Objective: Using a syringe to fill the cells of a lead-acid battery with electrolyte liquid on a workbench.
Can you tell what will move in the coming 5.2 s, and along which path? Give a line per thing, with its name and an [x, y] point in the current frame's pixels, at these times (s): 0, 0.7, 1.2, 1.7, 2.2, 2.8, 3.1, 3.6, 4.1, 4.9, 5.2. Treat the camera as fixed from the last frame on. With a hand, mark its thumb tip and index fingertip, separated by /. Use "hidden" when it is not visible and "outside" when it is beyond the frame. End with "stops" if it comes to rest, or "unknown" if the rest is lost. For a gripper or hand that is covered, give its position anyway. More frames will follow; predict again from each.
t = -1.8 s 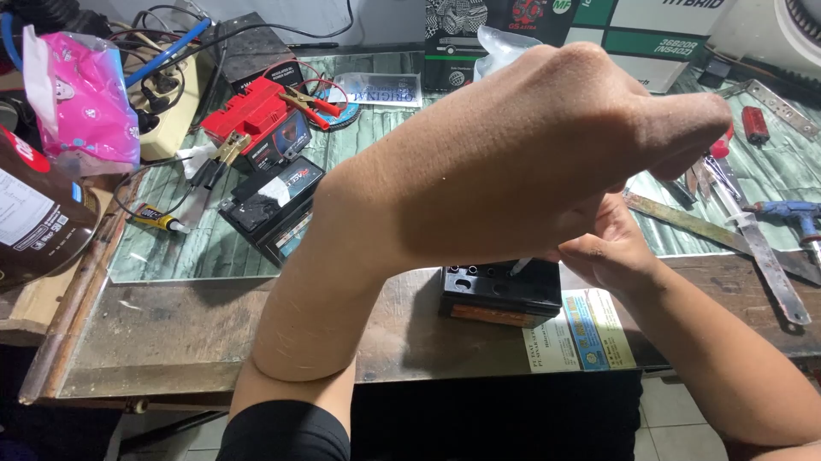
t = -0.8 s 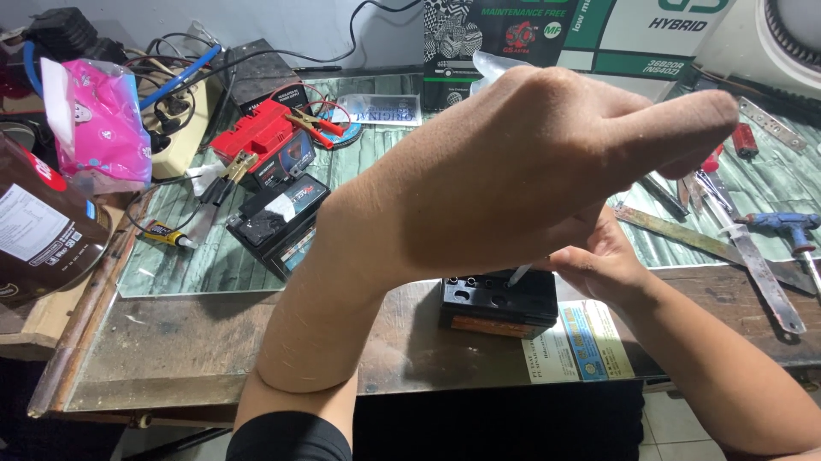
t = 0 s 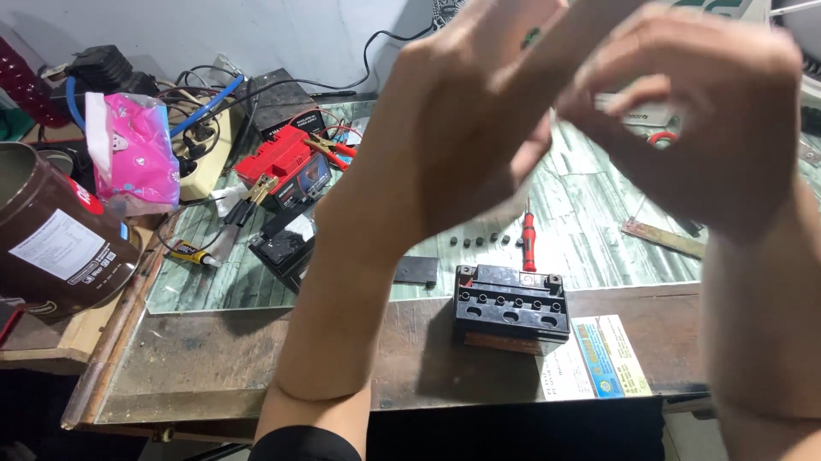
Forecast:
thin clear plastic syringe: [539, 194] [527, 50] [527, 53] [529, 44] [566, 58] [530, 184] [486, 221] [461, 235] [472, 259] [455, 242] [458, 244]
left hand: [531, 104]/outside [509, 29]/outside [520, 24]/outside [515, 23]/[517, 32] outside [320, 13]/[348, 55] [391, 18]/[351, 52] [423, 41]/[378, 74] [467, 128]/[460, 137] [470, 259]/[489, 240] [474, 260]/[493, 241]
right hand: [549, 89]/[571, 97] [525, 28]/[542, 21] [510, 36]/[543, 29] [524, 27]/[549, 0] [571, 30]/[585, 9] [539, 186]/[532, 147] [487, 218]/[480, 193] [458, 224]/[462, 212] [466, 250]/[472, 253] [450, 250]/[459, 247] [456, 253]/[466, 254]

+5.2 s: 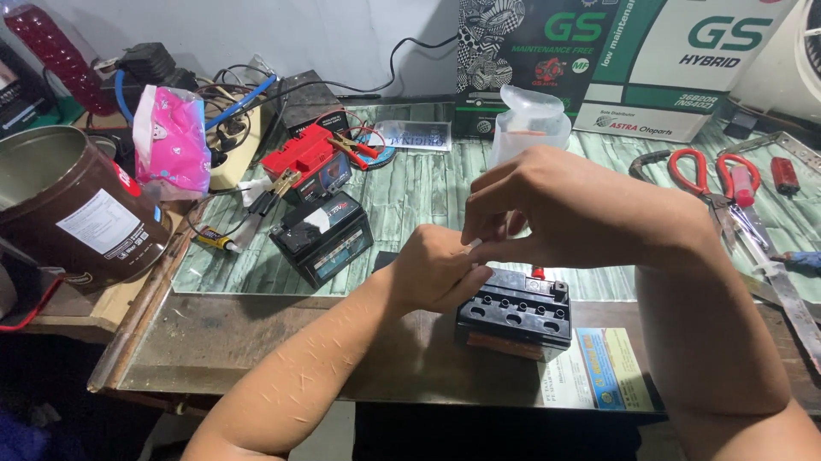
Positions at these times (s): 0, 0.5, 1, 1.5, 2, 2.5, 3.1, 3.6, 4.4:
left hand: [487, 266]/[508, 249] [492, 266]/[457, 277] stops
right hand: [469, 257]/[479, 258] [480, 252]/[485, 222] [481, 247]/[488, 222] [482, 239]/[488, 220] [483, 234]/[493, 217] [484, 229]/[494, 210] [482, 228]/[495, 206] [483, 221]/[499, 193] [483, 211]/[505, 182]

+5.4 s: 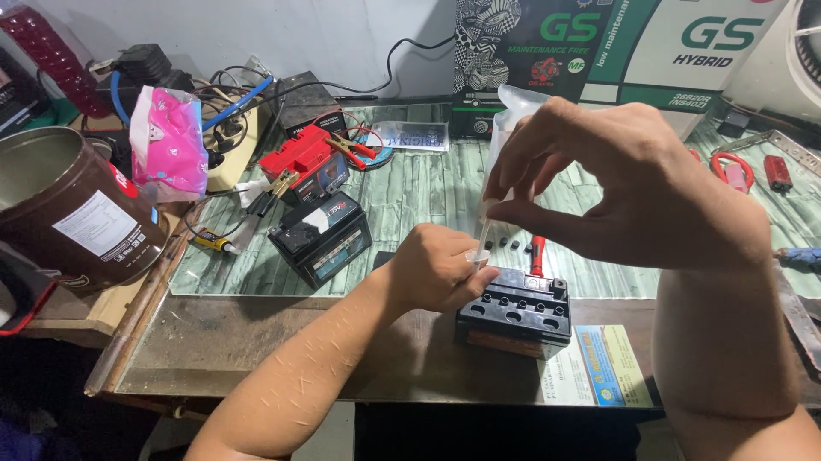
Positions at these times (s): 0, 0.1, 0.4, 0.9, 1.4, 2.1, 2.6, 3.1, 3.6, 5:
thin clear plastic syringe: [481, 248] [473, 243] [448, 229] [452, 218] [613, 62] [565, 63] [601, 55] [566, 239] [554, 248] [577, 286]
left hand: [495, 270]/[454, 278] [488, 264]/[452, 276] [470, 254]/[458, 261] [472, 247]/[476, 226] [415, 212]/[432, 220] [444, 216]/[447, 234] [447, 219]/[450, 240] [454, 224]/[451, 243] [455, 226]/[452, 245] [591, 285]/[593, 285]
right hand: [484, 217]/[499, 180] [482, 230]/[485, 191] [457, 239]/[423, 192] [461, 233]/[425, 200] [626, 26]/[638, 19] [573, 17]/[592, 31] outside/[619, 26] [566, 227]/[574, 208] [550, 238]/[555, 224] [579, 283]/[581, 281]

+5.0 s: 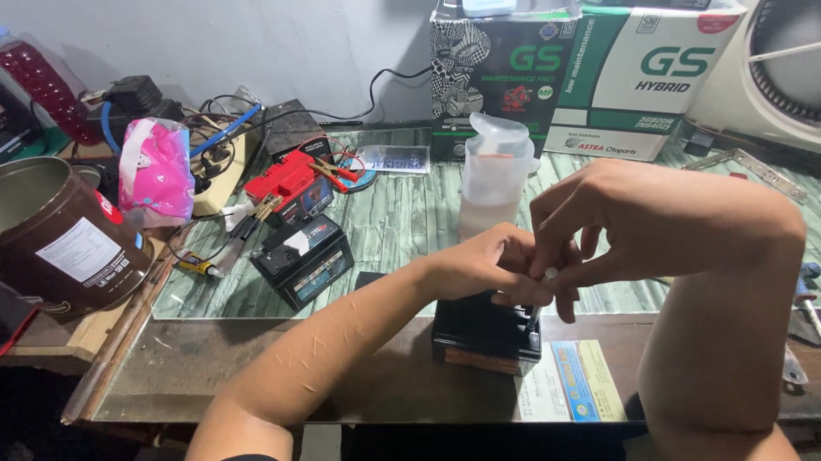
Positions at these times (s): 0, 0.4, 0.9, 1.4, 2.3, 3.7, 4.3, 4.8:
thin clear plastic syringe: [540, 300] [536, 298] [538, 296] [542, 291] [540, 289] [548, 280] [549, 274] [549, 266]
left hand: [552, 298]/[555, 298] [544, 286]/[568, 288] [545, 284]/[563, 290] [544, 282]/[563, 287] [542, 284]/[566, 287] [547, 284]/[577, 291] [547, 285]/[575, 291] [539, 293]/[571, 294]
right hand: [542, 296]/[545, 294] [541, 275]/[553, 288] [544, 283]/[560, 289] [548, 282]/[558, 275] [547, 288]/[558, 279] [572, 244]/[565, 231] [577, 228]/[575, 213] [579, 209]/[575, 199]

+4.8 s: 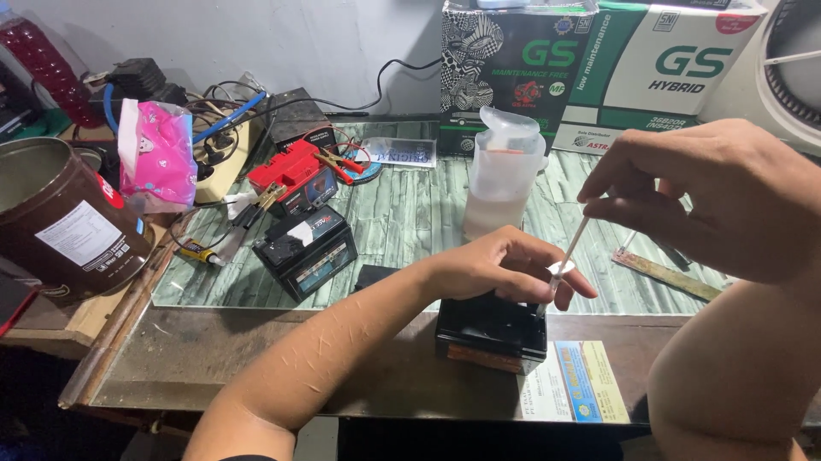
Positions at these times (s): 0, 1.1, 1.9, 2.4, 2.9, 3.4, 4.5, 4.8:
thin clear plastic syringe: [562, 266] [588, 74] [611, 61] [705, 93] [678, 150] [590, 257] [527, 294] [525, 302]
left hand: [552, 294]/[582, 296] [574, 286]/[570, 276] [583, 301]/[576, 285] [544, 241]/[539, 257] [547, 243]/[544, 250] [514, 210]/[529, 233] [525, 263]/[544, 253] [532, 278]/[538, 280]
right hand: [596, 209]/[592, 199] [572, 46]/outside [639, 10]/[631, 28] [714, 41]/[727, 22] [679, 127]/[687, 78] [592, 258]/[590, 234] [540, 285]/[534, 276] [527, 291]/[539, 298]

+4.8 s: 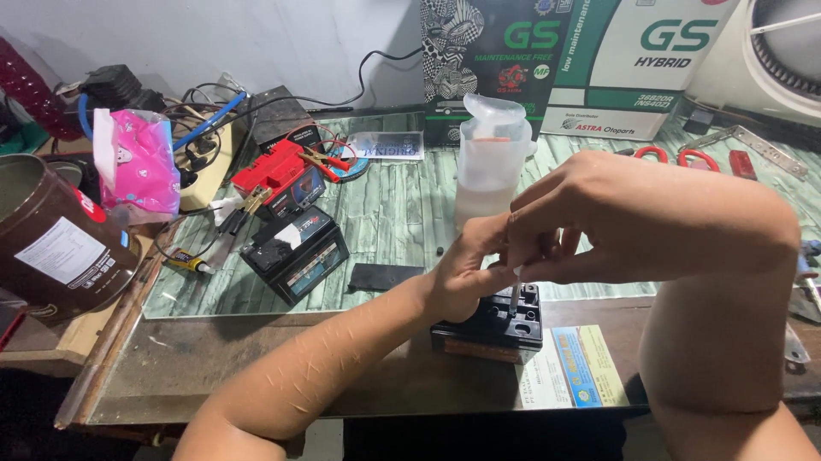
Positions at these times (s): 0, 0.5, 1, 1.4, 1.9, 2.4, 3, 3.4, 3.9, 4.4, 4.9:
thin clear plastic syringe: [516, 289] [524, 286] [525, 291] [522, 293] [523, 291] [523, 288] [527, 277] [527, 273] [529, 272] [526, 284] [528, 273]
left hand: [521, 265]/[528, 266] [533, 266]/[547, 270] [532, 275]/[546, 269] [519, 265]/[535, 269] [517, 268]/[530, 271] [524, 272]/[552, 264] [524, 276]/[525, 272] [526, 274]/[519, 269] [524, 274]/[523, 271] stops
right hand: [516, 279]/[529, 284] [557, 253]/[570, 270] [531, 271]/[569, 277] [517, 265]/[580, 255] [529, 269]/[550, 260] [540, 254]/[576, 240] [549, 239]/[558, 239] [553, 230]/[571, 213] [542, 249]/[554, 243] [543, 262]/[568, 263] [552, 231]/[574, 236]

